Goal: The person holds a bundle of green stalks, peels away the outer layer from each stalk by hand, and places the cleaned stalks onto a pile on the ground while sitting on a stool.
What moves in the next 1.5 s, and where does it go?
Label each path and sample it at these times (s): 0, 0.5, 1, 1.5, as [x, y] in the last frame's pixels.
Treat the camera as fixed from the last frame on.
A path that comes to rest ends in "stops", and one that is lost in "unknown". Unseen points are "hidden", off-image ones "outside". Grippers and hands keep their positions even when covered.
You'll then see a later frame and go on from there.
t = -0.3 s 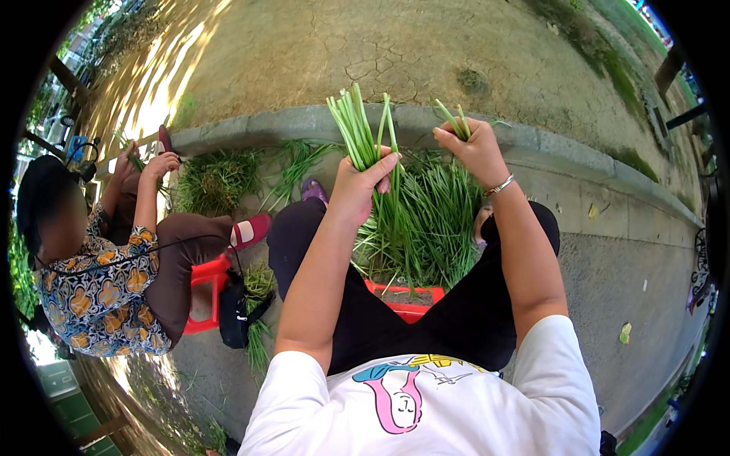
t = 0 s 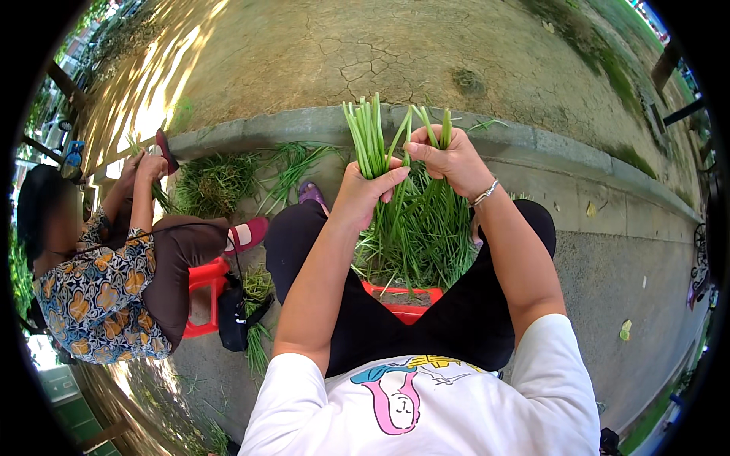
bundle of long green stalks: [375, 170] [374, 168] [365, 161] [366, 158]

